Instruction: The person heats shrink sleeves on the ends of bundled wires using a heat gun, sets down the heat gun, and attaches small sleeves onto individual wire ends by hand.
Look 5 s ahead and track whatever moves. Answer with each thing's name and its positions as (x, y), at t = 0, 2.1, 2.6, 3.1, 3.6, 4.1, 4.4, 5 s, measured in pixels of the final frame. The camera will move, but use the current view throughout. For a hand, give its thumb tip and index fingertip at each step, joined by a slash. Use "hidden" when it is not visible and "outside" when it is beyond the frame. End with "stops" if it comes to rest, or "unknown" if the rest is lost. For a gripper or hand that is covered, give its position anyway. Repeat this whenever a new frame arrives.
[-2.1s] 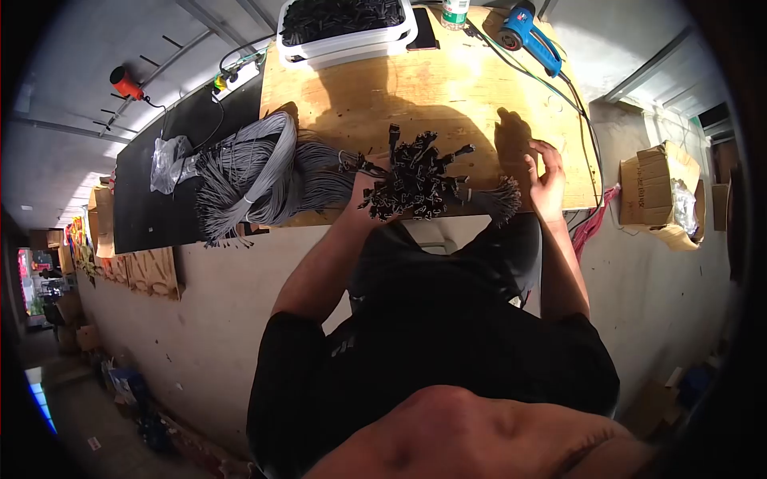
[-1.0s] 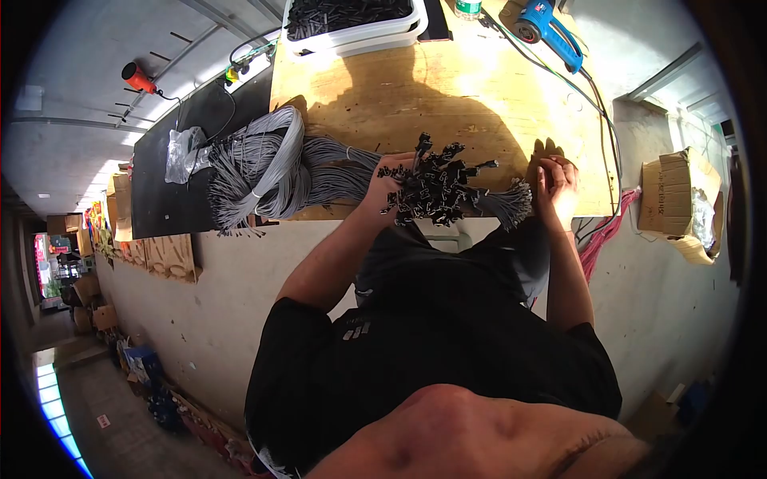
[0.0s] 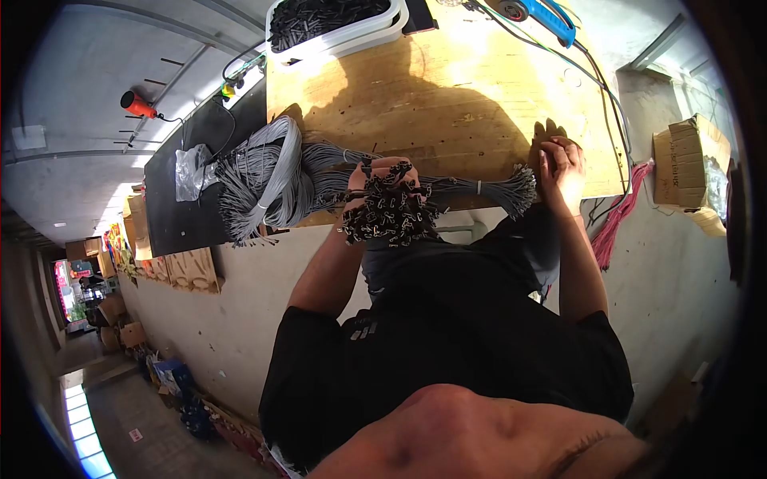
grey wire bundle with black sleeved ends: (386, 204) (362, 194) (373, 184) (406, 157) (420, 163) (426, 157) (419, 154) (422, 132)
left hand: (405, 194)/(412, 192) (393, 199)/(399, 189) (361, 171)/(388, 161) (390, 167)/(396, 141) (406, 174)/(422, 161) (402, 183)/(419, 169) (411, 175)/(421, 161) (429, 177)/(423, 156)

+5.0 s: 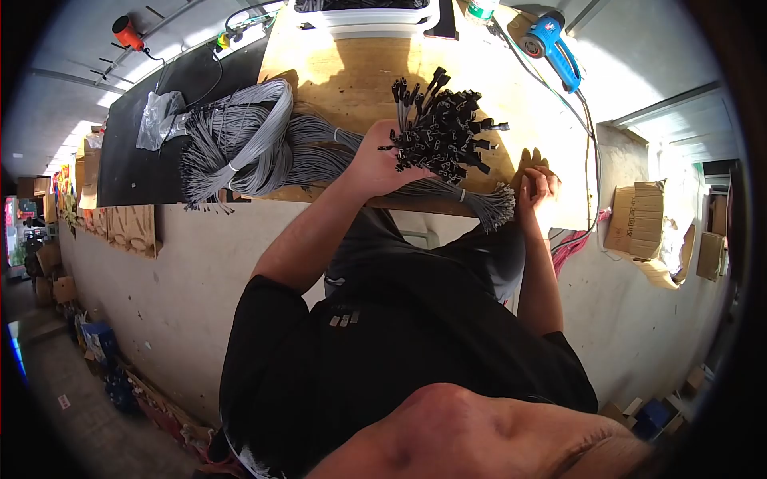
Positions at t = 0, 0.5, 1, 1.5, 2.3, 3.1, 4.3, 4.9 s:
grey wire bundle with black sleeved ends: (436, 129) (428, 130) (414, 136) (386, 139) (379, 119) (341, 114) (334, 129) (342, 136)
left hand: (431, 173)/(430, 152) (428, 169)/(430, 149) (382, 137)/(409, 125) (377, 116)/(380, 134) (411, 161)/(400, 143) (392, 170)/(385, 146) (377, 192)/(387, 163) (386, 189)/(385, 165)

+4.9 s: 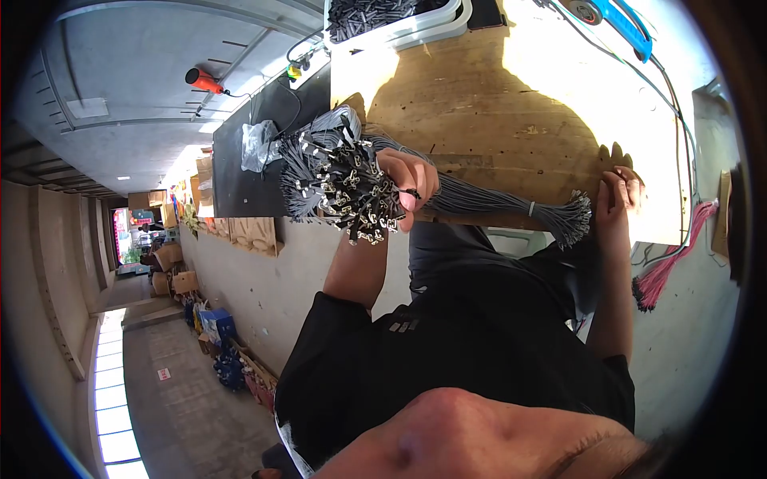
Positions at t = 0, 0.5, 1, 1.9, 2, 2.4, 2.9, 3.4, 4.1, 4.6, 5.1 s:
grey wire bundle with black sleeved ends: (352, 187) (375, 187) (386, 190) (447, 143) (447, 143) (462, 138) (479, 134) (484, 134) (486, 132) (492, 129) (482, 118)
left hand: (398, 230)/(401, 205) (416, 231)/(414, 203) (423, 233)/(417, 205) (452, 169)/(460, 144) (443, 171)/(459, 142) (450, 190)/(467, 144) (474, 190)/(484, 139) (486, 188)/(488, 149) (496, 188)/(494, 155) (500, 185)/(498, 163) (494, 175)/(491, 151)

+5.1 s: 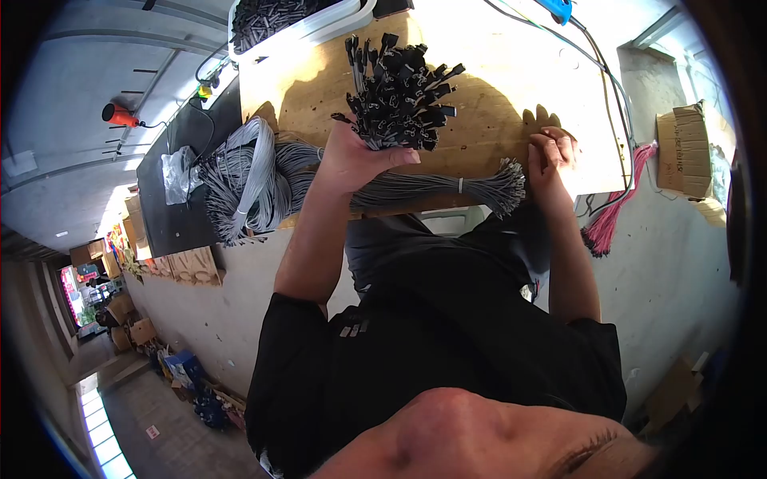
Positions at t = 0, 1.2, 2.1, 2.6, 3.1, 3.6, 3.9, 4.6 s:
grey wire bundle with black sleeved ends: (393, 103) (356, 165) (353, 123) (355, 117) (394, 108) (436, 102) (453, 103) (463, 97)
left hand: (414, 159)/(407, 135) (332, 148)/(369, 125) (398, 166)/(394, 116) (406, 158)/(392, 107) (431, 140)/(424, 126) (456, 128)/(445, 117) (465, 131)/(447, 115) (463, 123)/(449, 112)
right hand: (534, 146)/(535, 138) (536, 146)/(536, 138) (535, 145)/(537, 138) (536, 145)/(538, 137) (538, 147)/(538, 139) (483, 129)/(489, 114) (479, 106)/(481, 97) (489, 120)/(486, 114)

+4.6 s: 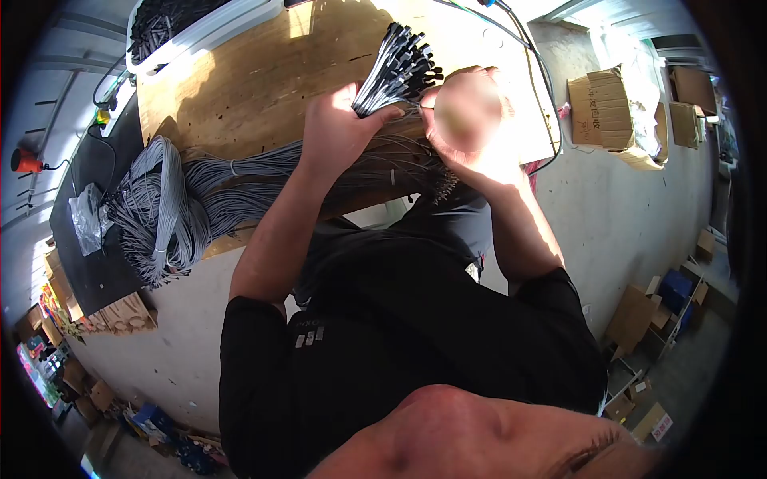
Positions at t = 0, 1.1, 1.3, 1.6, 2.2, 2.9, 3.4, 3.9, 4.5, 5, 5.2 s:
small black shrink sleeve: hidden (425, 128) (430, 127) (429, 122) (417, 113) (412, 111) (409, 110) (406, 111) (404, 111) (409, 114) (411, 116)
left hand: (395, 112)/(377, 102) (414, 127)/(417, 121) (418, 127)/(420, 120) (417, 124)/(419, 118) (411, 118)/(409, 108) (409, 117)/(407, 110) (407, 118)/(406, 111) (402, 117)/(400, 110) (399, 116)/(398, 110) (396, 114)/(400, 108) (398, 113)/(405, 110)
right hand: (431, 107)/(431, 101) (438, 128)/(445, 119) (442, 132)/(442, 126) (435, 127)/(433, 125) (425, 117)/(419, 112) (421, 113)/(416, 109) (416, 114)/(411, 111) (411, 112)/(407, 111) (412, 113)/(406, 109) (421, 119)/(413, 113) (421, 121)/(415, 116)

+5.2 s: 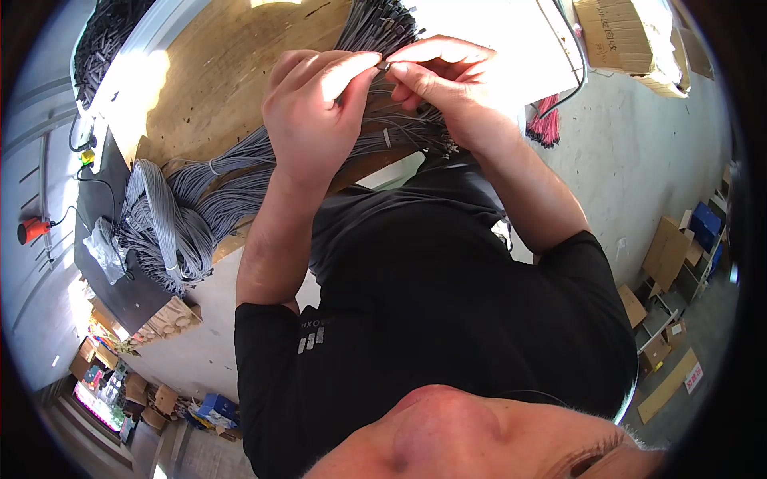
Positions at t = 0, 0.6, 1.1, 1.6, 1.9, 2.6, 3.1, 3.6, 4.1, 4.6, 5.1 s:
grey wire bundle with black sleeved ends: (370, 32) (370, 32) (370, 32) (370, 32) (370, 32) (370, 32) (370, 32) (359, 56) (338, 23) (337, 6) (337, 6)
small black shrink sleeve: (382, 66) (387, 70) (382, 75) (392, 69) (392, 64) (305, 33) (322, 33) (321, 34) outside (347, 38) (347, 50)
left hand: (366, 66)/(372, 59) (370, 76)/(381, 68) (372, 78)/(372, 71) (391, 82)/(384, 60) (376, 73)/(371, 65) (319, 47)/(316, 37) (334, 46)/(329, 38) (331, 49)/(327, 38) (317, 13)/(317, 11) (336, 43)/(338, 32) (339, 48)/(340, 37)
right hand: (397, 69)/(388, 64) (402, 85)/(402, 82) (396, 76)/(386, 75) (394, 77)/(397, 69) (408, 52)/(405, 54) (386, 62)/(387, 58) (401, 107)/(404, 86) (399, 90)/(395, 82) (377, 40)/(370, 33) (382, 46)/(379, 37) (355, 52)/(348, 44)

